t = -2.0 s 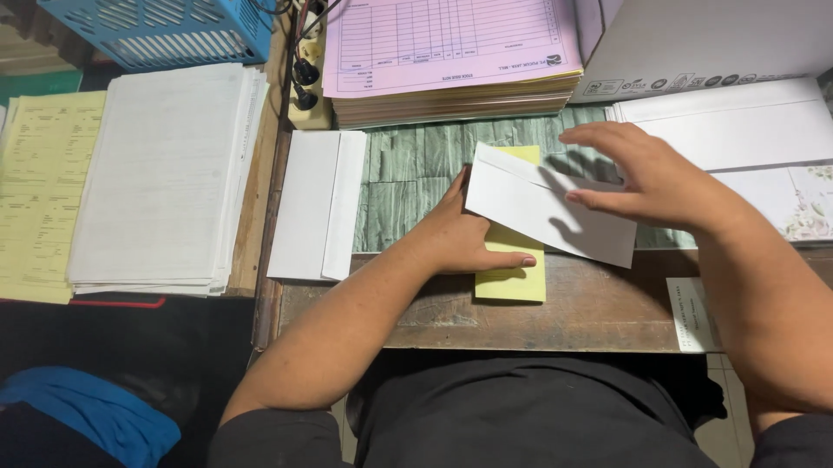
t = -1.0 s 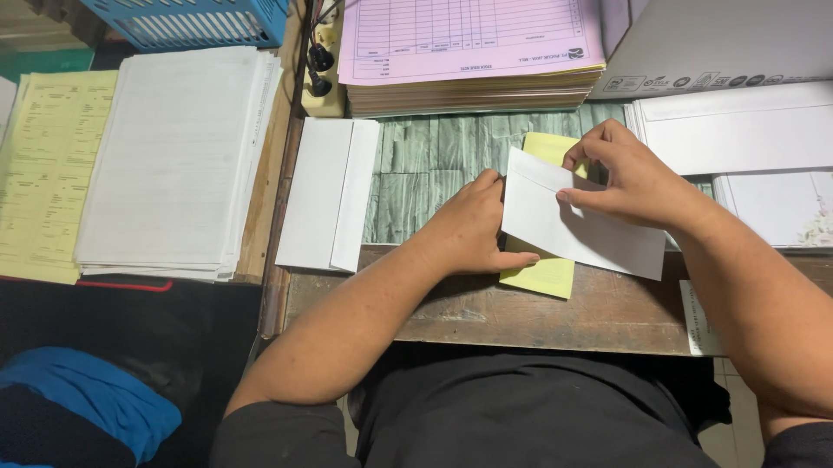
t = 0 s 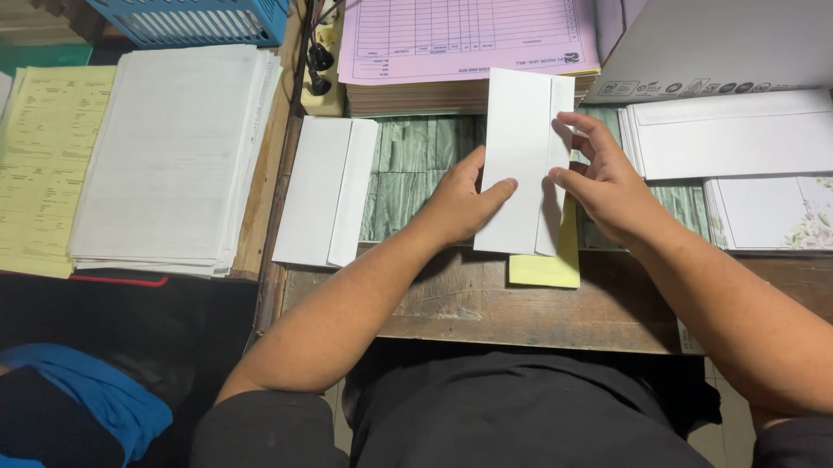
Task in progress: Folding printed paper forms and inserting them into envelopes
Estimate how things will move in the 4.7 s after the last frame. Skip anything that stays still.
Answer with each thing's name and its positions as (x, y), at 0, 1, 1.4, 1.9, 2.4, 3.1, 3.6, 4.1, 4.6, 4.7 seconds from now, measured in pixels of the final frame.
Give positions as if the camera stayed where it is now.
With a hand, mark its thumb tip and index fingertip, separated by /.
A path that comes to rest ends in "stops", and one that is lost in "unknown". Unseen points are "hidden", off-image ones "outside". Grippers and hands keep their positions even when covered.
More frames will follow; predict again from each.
white envelope: (525, 162) (520, 154) (519, 167) (523, 179) (515, 178) (494, 170) (497, 168) (483, 159) stops
folded yellow form: (553, 241) (553, 241) (553, 241) (553, 241) (553, 241) (555, 209) (576, 233) (674, 133) (616, 146) (590, 148)
left hand: (518, 185)/(509, 173) (491, 175)/(492, 149) (498, 178)/(463, 106) (530, 220)/(470, 109) (516, 209)/(471, 103) (480, 177)/(453, 92) (483, 178)/(452, 93) (483, 168)/(429, 93) (497, 175)/(427, 95) (497, 174)/(429, 96)
right hand: (557, 172)/(561, 112) (561, 186)/(597, 96) (536, 181)/(558, 128) (527, 194)/(522, 180) (525, 196)/(520, 181) (547, 221)/(513, 204) (557, 229)/(540, 204) (669, 119)/(595, 123) (614, 152)/(555, 140) (587, 159)/(571, 141)

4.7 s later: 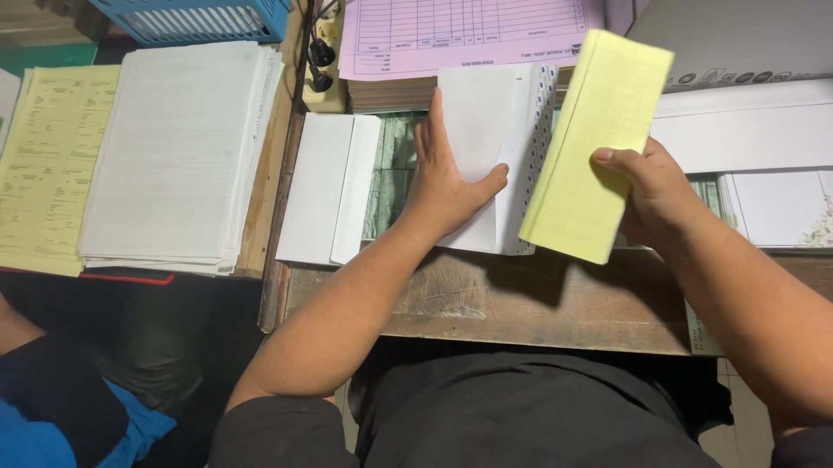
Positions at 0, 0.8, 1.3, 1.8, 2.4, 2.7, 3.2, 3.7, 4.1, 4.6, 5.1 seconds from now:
white envelope: (487, 156) (492, 154) (500, 155) (507, 155) (512, 157) (514, 158) (526, 168) (530, 167) (523, 168) (526, 170) (528, 178)
folded yellow form: (596, 148) (569, 170) (573, 175) (585, 177) (596, 180) (589, 168) (578, 169) (585, 93) hidden hidden hidden
left hand: (503, 171)/(434, 92) (513, 179)/(439, 90) (520, 186)/(451, 89) (526, 190)/(461, 90) (530, 196)/(463, 92) (544, 188)/(453, 85) (497, 157)/(475, 104) (502, 171)/(490, 123) (508, 168)/(494, 126) (530, 178)/(502, 127) (526, 179)/(498, 135)
right hand: (597, 156)/(581, 136) (557, 184)/(552, 162) (558, 191)/(551, 166) (557, 191)/(556, 169) (564, 172)/(558, 164) (556, 171)/(566, 163) (575, 166)/(565, 160) (555, 164)/(547, 142) (555, 169)/(550, 160) (554, 180)/(553, 158) (546, 179)/(551, 162)

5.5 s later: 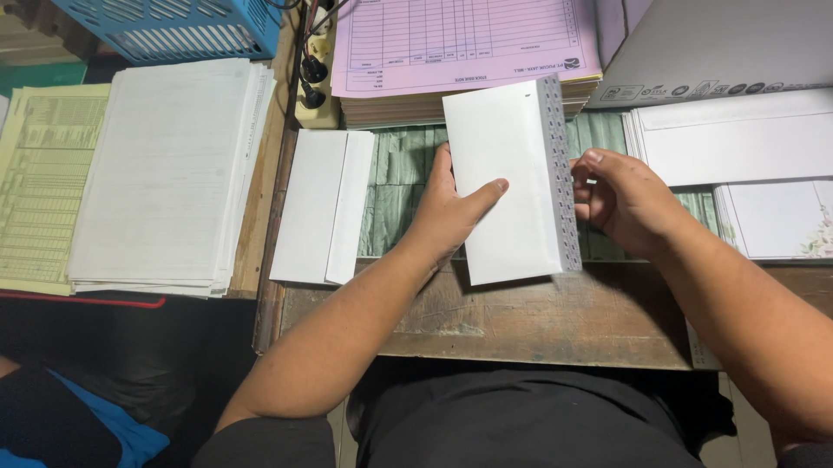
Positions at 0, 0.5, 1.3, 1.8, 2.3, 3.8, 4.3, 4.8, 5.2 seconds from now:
white envelope: (508, 182) (483, 194) (316, 213) (323, 204) stops
pink printed form: (465, 36) (465, 36) (465, 36) (462, 19) (465, 32) (493, 209) (494, 206) (498, 213) (496, 218)
left hand: (507, 182)/(471, 147) (526, 234)/(489, 135) (404, 201)/(344, 133) (467, 93)/(475, 83) (455, 95)/(460, 93) (507, 253)/(489, 185) (526, 254)/(520, 190) (514, 242)/(520, 185) (520, 246)/(521, 167)
right hand: (586, 155)/(578, 176) (551, 231)/(503, 199) (548, 225)/(502, 212) (542, 243)/(503, 227) (543, 238)/(505, 226) (620, 171)/(630, 137) (611, 172)/(633, 143) (584, 205)/(558, 194) (566, 236)/(553, 189)

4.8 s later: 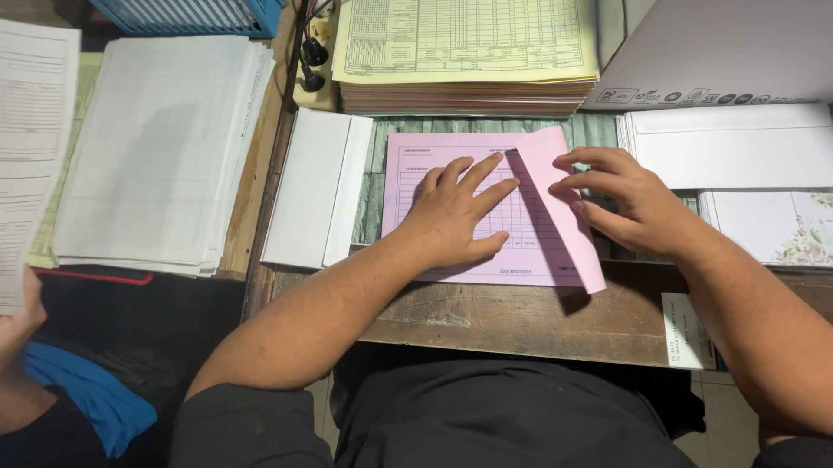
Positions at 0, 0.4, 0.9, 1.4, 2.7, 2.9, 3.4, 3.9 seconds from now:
left hand: (506, 237)/(515, 182) (513, 242)/(517, 163) (513, 243)/(512, 177) (512, 243)/(512, 178) (512, 243)/(512, 178) (513, 243)/(512, 179) (522, 261)/(522, 184) (526, 287)/(521, 181)
right hand: (577, 204)/(552, 192) (557, 234)/(548, 187) (540, 234)/(540, 187) stops

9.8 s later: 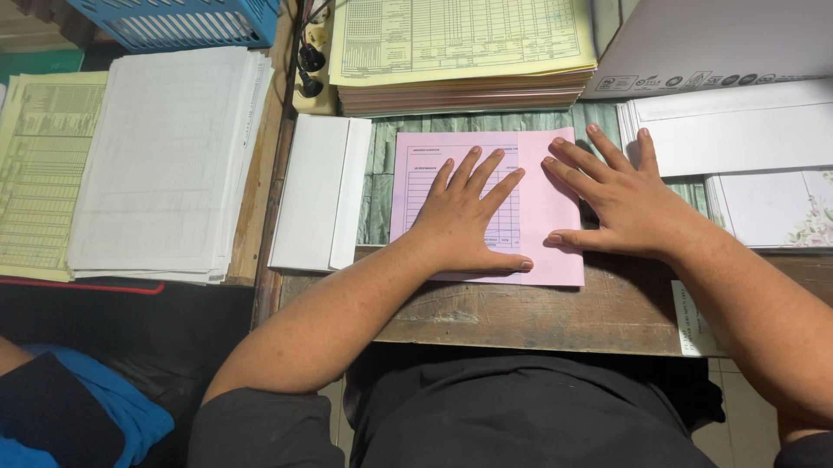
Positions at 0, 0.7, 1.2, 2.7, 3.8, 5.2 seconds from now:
pink printed form: (487, 207) (487, 206) (486, 207) (486, 206) (492, 195) (522, 207)
left hand: (531, 269)/(522, 171) (530, 270)/(522, 169) (529, 276)/(521, 168) (531, 281)/(516, 173) (531, 265)/(511, 146) (496, 232)/(507, 189)
right hand: (551, 241)/(543, 157) (549, 246)/(543, 158) (548, 246)/(544, 159) (554, 356)/(563, 247) (566, 191)/(607, 105) (601, 231)/(555, 218)

